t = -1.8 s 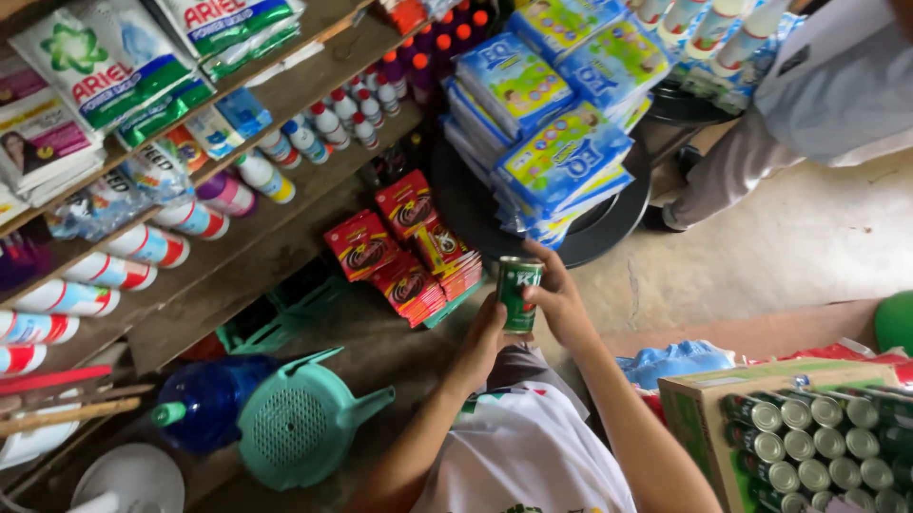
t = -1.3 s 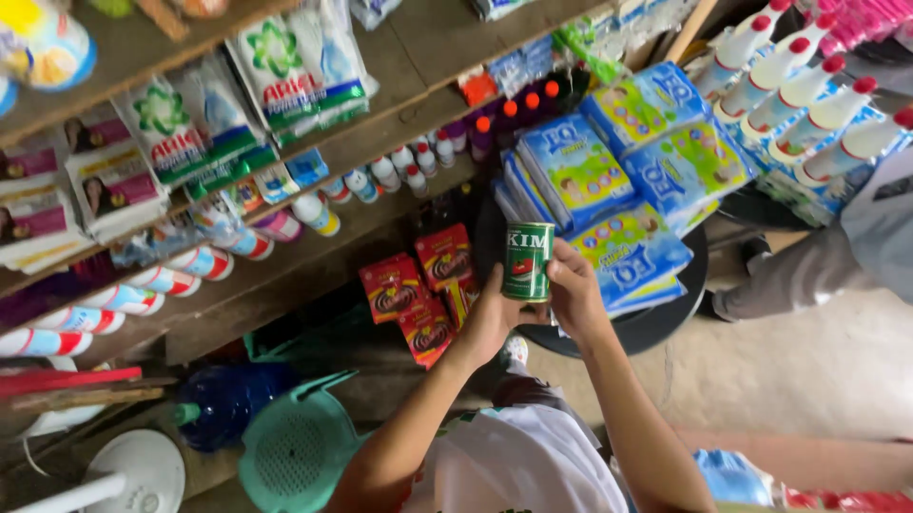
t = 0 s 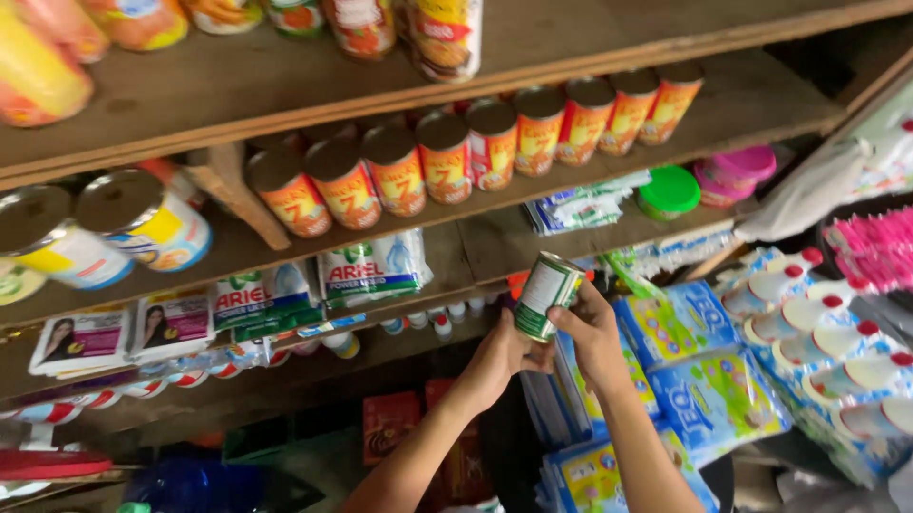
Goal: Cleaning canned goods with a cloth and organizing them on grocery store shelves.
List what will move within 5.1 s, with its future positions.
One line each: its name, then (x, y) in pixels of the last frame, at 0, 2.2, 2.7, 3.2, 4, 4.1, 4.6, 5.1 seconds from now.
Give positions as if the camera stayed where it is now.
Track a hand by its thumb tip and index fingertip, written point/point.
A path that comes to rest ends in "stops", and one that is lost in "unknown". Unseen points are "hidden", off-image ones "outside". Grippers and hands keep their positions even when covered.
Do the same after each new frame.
green KIM can: (548, 296) hidden hidden hidden outside outside outside outside
left hand: (501, 309)/(551, 331) outside outside outside outside outside outside outside

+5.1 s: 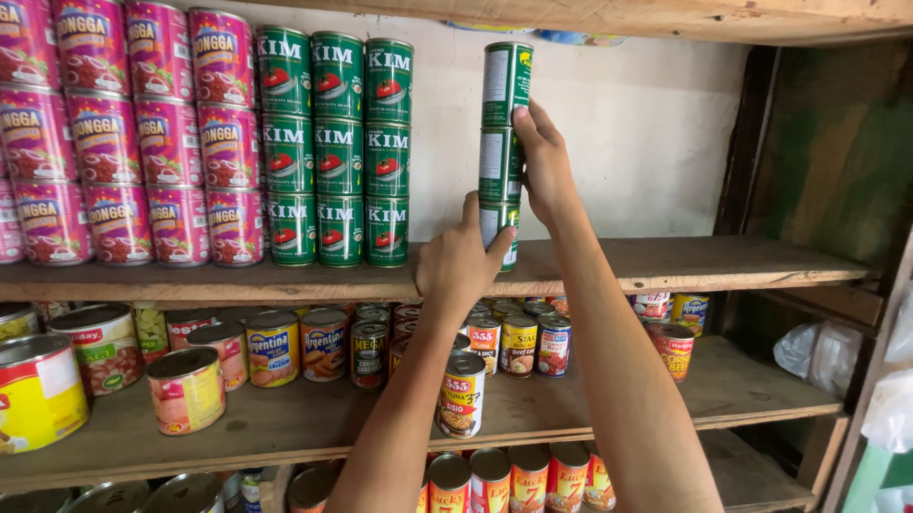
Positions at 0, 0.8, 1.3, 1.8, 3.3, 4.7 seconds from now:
green KIM can: (499, 165) (503, 159) (502, 155) (502, 151) (489, 142) (506, 147)
green KIM can: (499, 235) (499, 228) (499, 226) (497, 218) (492, 211) (502, 219)
left hand: (512, 231)/(477, 198) (514, 233)/(477, 198) (515, 229)/(477, 219) (515, 236)/(478, 215) (512, 236)/(471, 208) (372, 291)/(337, 253)
right hand: (520, 109)/(510, 96) (517, 195)/(503, 186) (510, 202)/(498, 196) (504, 206)/(496, 194) (533, 157)/(490, 197) (502, 214)/(500, 193)

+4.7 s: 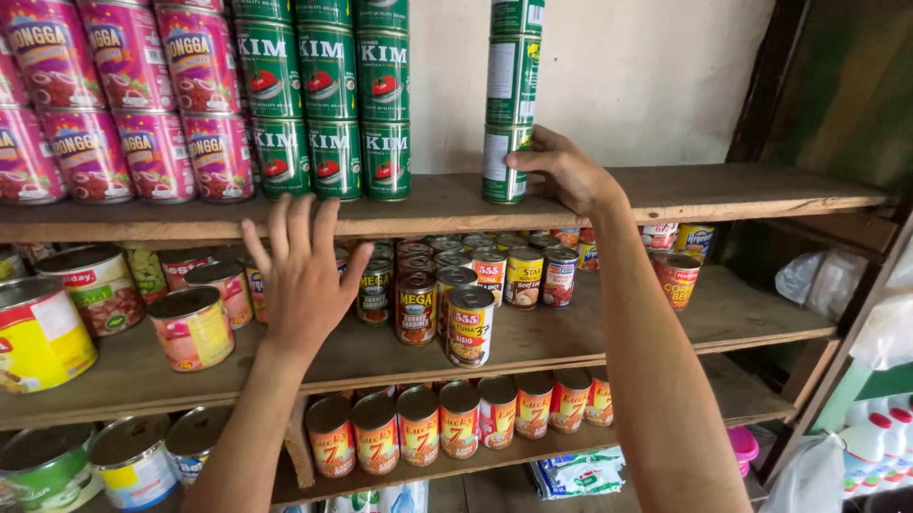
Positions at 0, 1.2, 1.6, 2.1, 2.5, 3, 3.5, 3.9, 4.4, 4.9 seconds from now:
green KIM can: (516, 16) hidden (501, 37) (492, 27) (484, 20) (474, 10) (472, 10) (449, 25) (443, 39) (438, 57)
green KIM can: (512, 81) (501, 79) (499, 86) (491, 83) (494, 81) (466, 99) (459, 89) (443, 100) (437, 100) (434, 104)
green KIM can: (505, 164) (495, 161) (494, 166) (484, 162) (487, 163) (461, 172) (449, 160) (436, 167) stops
left hand: (368, 241)/(329, 201) (382, 253)/(328, 205) (385, 256)/(331, 207) (380, 252)/(325, 203) (382, 255)/(325, 206) (376, 271)/(330, 220) (377, 277)/(340, 226) (376, 274)/(339, 223) (373, 273)/(335, 223) (368, 271)/(329, 225)
right hand: (507, 158)/(504, 135) (507, 138)/(505, 131) (489, 129)/(515, 121) (498, 129)/(492, 125) (478, 144)/(489, 139) (455, 152)/(462, 145) (443, 139)/(447, 136) (429, 144)/(430, 144) stops

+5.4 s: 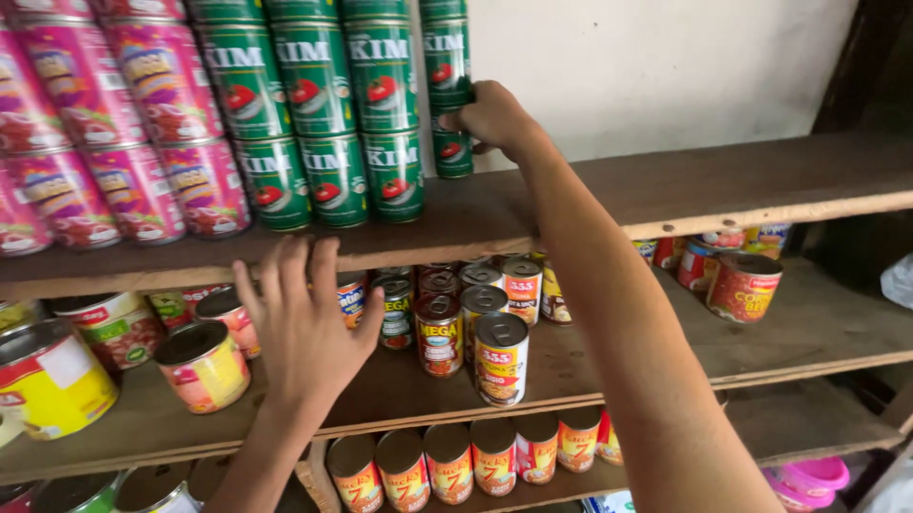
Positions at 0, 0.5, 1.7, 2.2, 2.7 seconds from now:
green KIM can: (444, 9) outside (436, 1) outside outside
green KIM can: (447, 63) (438, 70) (437, 53) stops
green KIM can: (452, 143) (441, 147) (438, 135) stops
right hand: (443, 120)/(448, 113) (432, 127)/(437, 112) (438, 133)/(437, 131) (435, 132)/(442, 132) (431, 131)/(446, 123)

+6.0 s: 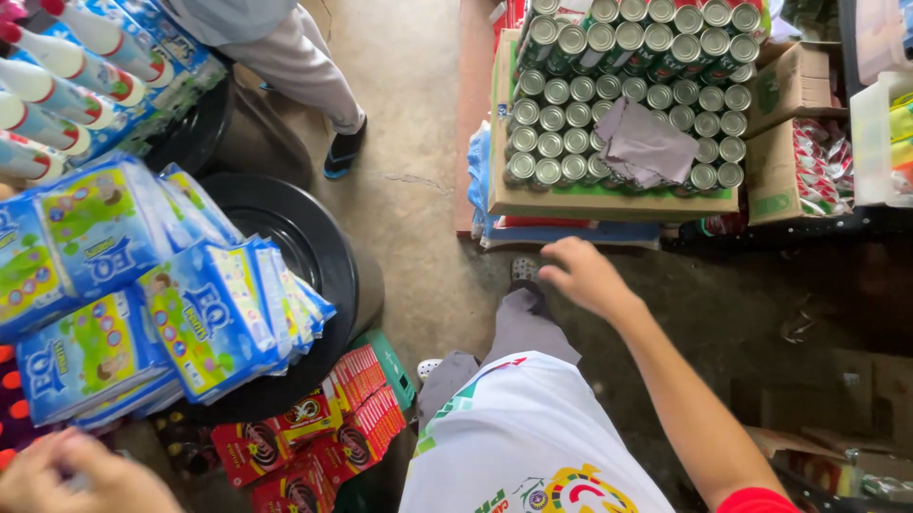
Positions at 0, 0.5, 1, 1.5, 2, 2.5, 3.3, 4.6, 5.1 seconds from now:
pale purple cloth: (645, 144) (648, 114) (686, 124) (575, 157) (244, 401) (18, 421) outside (41, 426) (65, 417)
green KIM can: (539, 40) (539, 40) (535, 55) (506, 155) hidden hidden (95, 366) (200, 394) (203, 386)
left hand: (89, 462)/(85, 456) (474, 139)/(469, 132) (545, 70)/(525, 37) (520, 169)/(484, 138) (307, 352)/(258, 346) (182, 359)/(107, 370) (130, 344)/(49, 374) (138, 420)/(131, 381) (145, 415)/(140, 378)
right hand: (543, 277)/(546, 253) (621, 170)/(640, 123) (691, 156)/(698, 139) (602, 171)/(594, 158) (345, 356)/(278, 361) (176, 370)/(98, 382) (30, 206)/(18, 214) (106, 400)/(61, 365) (103, 383)/(85, 361)

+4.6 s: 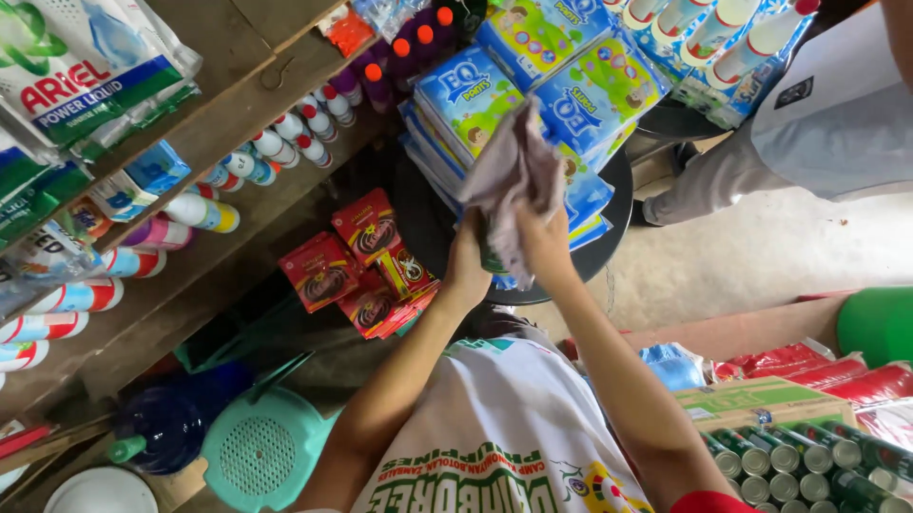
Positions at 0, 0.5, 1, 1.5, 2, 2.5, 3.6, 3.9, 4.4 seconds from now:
pale purple cloth: (516, 178) (499, 170) (518, 160) (528, 153) (524, 132) (505, 170) (545, 185) (568, 164) (628, 200)
green KIM can: (492, 245) (490, 237) (498, 226) (499, 203) (513, 195) hidden (508, 166) (496, 175) (524, 181)
left hand: (473, 203)/(498, 184) (467, 198)/(491, 180) (480, 191)/(502, 185) (478, 179)/(502, 166) (491, 170)/(516, 159) (504, 159)/(502, 133) (479, 160)/(511, 151) (453, 158)/(502, 143) (533, 225)/(515, 138)
right hand: (517, 202)/(539, 155) (518, 183)/(522, 152) (527, 181)/(517, 161) (531, 174)/(518, 156) (547, 160)/(536, 139) (517, 186)/(513, 145) (540, 202)/(555, 165) (573, 207)/(565, 165) (538, 223)/(539, 167)

